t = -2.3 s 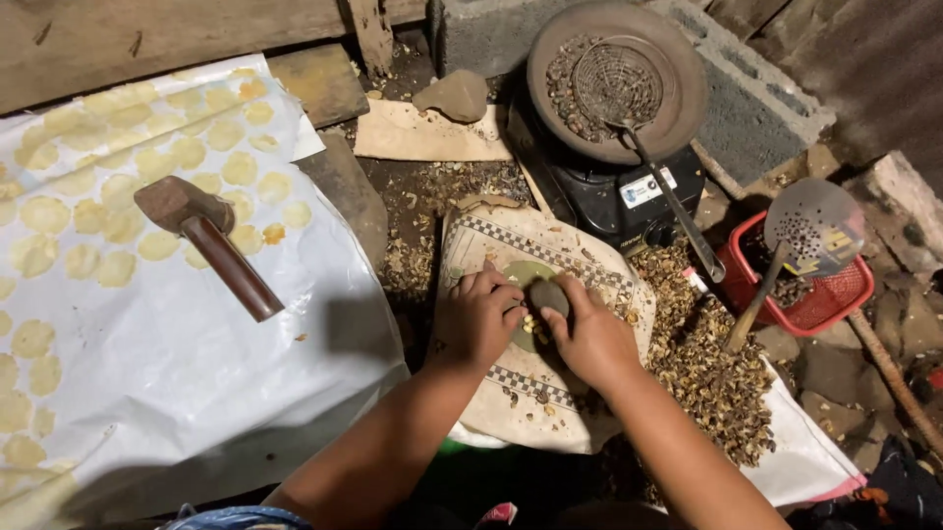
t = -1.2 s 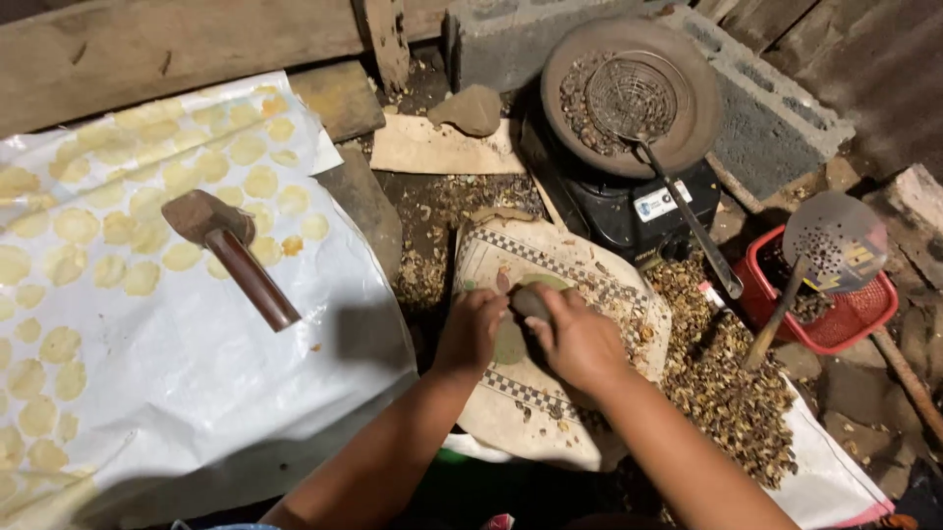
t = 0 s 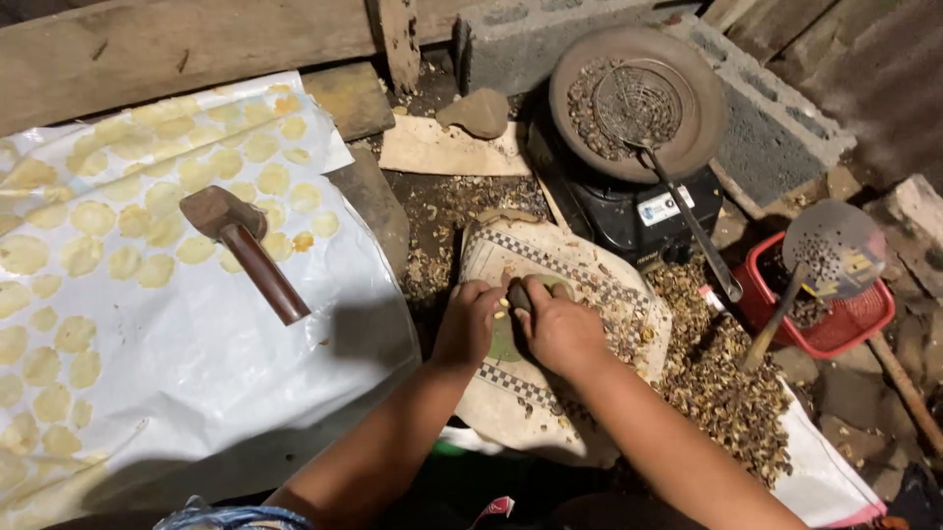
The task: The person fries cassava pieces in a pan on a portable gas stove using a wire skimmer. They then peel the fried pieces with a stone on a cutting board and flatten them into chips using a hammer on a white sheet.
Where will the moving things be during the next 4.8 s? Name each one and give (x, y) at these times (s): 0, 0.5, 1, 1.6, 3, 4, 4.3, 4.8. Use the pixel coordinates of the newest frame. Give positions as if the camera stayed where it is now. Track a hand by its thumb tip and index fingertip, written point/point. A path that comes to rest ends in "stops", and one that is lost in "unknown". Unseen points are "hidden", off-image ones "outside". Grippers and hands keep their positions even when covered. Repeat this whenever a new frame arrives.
rounded grey pounding stone: (522, 294) (611, 306) (621, 313) (621, 313) (621, 313) hidden hidden hidden
handful of small peeled yellow pieces: (501, 308) (501, 308) (501, 308) (542, 326) (518, 302) (477, 305) (388, 309) (237, 317)
left hand: (498, 304)/(505, 298) (552, 228)/(555, 212) (520, 244)/(522, 224) (512, 287)/(517, 284) (502, 293)/(511, 304) (481, 281)/(491, 285) (196, 160)/(203, 153) (116, 310)/(97, 294)
right hand: (520, 316)/(527, 283) (600, 332)/(600, 294) (581, 348)/(580, 338) (555, 348)/(556, 339) (543, 321)/(539, 313) (497, 303)/(489, 270) (308, 270)/(300, 254) (208, 244)/(255, 231)

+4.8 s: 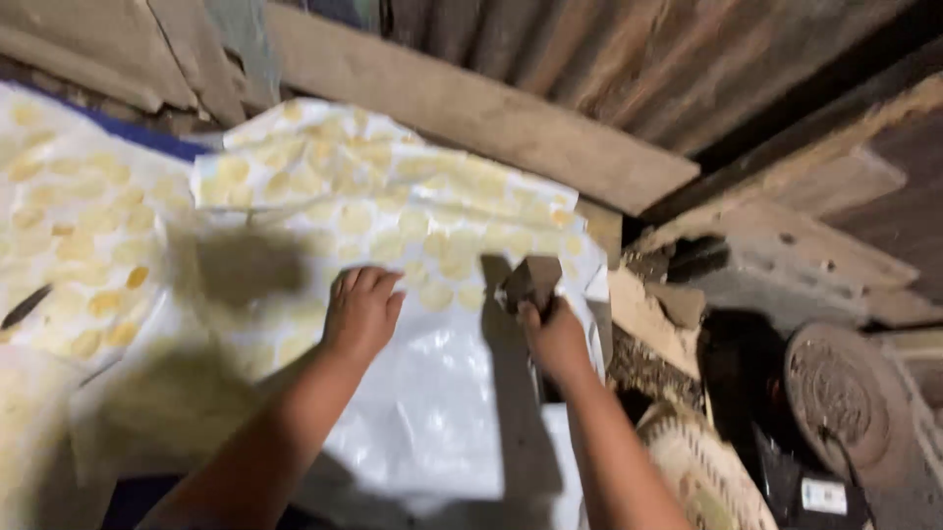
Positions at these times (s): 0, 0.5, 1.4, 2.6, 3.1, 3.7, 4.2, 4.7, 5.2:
hammer with brown handle: (536, 299) (561, 319) (482, 337) (523, 286) (560, 293) (566, 286) (477, 304) (479, 289) (522, 262)
handful of small peeled yellow pieces: (488, 365) (370, 291) hidden (394, 277) (362, 283) stops
left hand: (402, 297)/(402, 278) (463, 329)/(468, 322) (412, 317)/(414, 289) (393, 281)/(395, 271) (446, 305)/(447, 297) (437, 310)/(445, 290) (366, 277)/(366, 265) (373, 263)/(373, 259) (415, 294)/(413, 294)
right hand: (524, 306)/(544, 310) (546, 328)/(557, 333) (470, 350)/(493, 346) (506, 293)/(529, 296) (541, 304)/(541, 322) (540, 293)/(530, 324) (459, 316)/(485, 320) (465, 296)/(493, 300) (502, 277)/(508, 291)

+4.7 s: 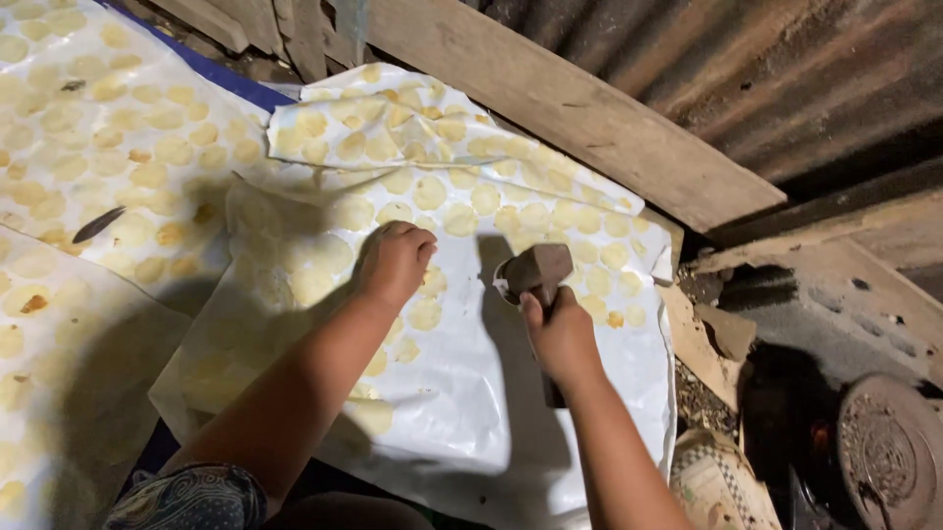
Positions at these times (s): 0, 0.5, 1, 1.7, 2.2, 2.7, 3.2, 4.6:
hammer with brown handle: (539, 291) (608, 274) (518, 288) (505, 280) (501, 266) (557, 211) (499, 251) (510, 351)
white plastic sheet with chips: (449, 309) (449, 309) (449, 309) (449, 309) (449, 309) (449, 309) (449, 309) (419, 294)
left hand: (432, 248)/(432, 244) (470, 286)/(469, 286) (429, 277)/(439, 268) (414, 268)/(414, 255) (416, 271)/(414, 261) (443, 258)/(436, 255) (412, 263)/(418, 256) (386, 230)/(384, 185)
right hand: (526, 297)/(549, 304) (584, 286)/(588, 302) (503, 297)/(515, 313) (491, 288)/(512, 295) (488, 280)/(511, 288) (530, 226)/(531, 233) (488, 255)/(505, 266) (496, 364)/(518, 374)

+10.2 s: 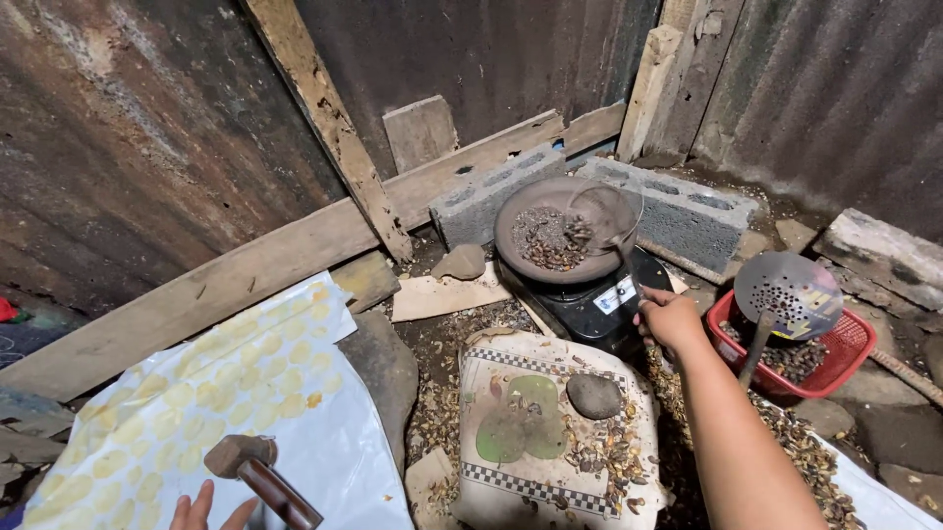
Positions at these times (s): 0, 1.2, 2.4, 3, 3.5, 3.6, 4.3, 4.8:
rounded grey pounding stone: (594, 395) (594, 395) (590, 387) (572, 405) (559, 398) (548, 407) (548, 395) (551, 392)
wire skimmer with metal handle: (619, 247) (585, 293) (533, 243) stops
scoop of small fried pieces: (581, 233) (559, 276) hidden hidden hidden hidden hidden (531, 408)
left hand: (251, 518)/(254, 501) (554, 450)/(557, 445) (544, 415)/(542, 410) (525, 409)/(519, 400) (532, 408)/(523, 386) (519, 408)/(516, 394) (522, 407)/(514, 383) (517, 405)/(508, 392)
right hand: (644, 303)/(633, 295) (676, 382)/(667, 364) (571, 398)/(572, 364) (554, 406)/(561, 381) (540, 403)/(545, 371) (535, 416)/(532, 384) (529, 398)/(537, 373) (533, 397)/(537, 372)

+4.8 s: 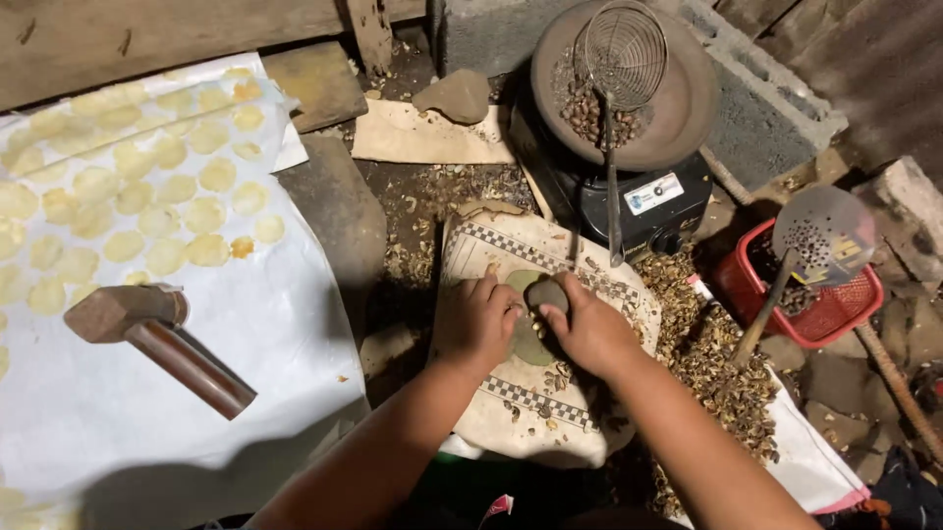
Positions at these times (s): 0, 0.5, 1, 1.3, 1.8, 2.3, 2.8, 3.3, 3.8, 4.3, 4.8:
rounded grey pounding stone: (547, 297) (532, 310) (543, 313) (522, 307) (533, 302) (558, 303) (540, 296) (539, 305) (547, 287) (535, 312) (544, 286)
right hand: (547, 314)/(553, 282) (535, 331)/(539, 294) (541, 334)/(549, 298) (527, 330)/(528, 291) (536, 327)/(539, 291) (558, 319)/(565, 285) (540, 306)/(547, 272) (539, 322)/(546, 290) (546, 298)/(560, 267) (533, 330)/(540, 298) (544, 298)/(555, 269)

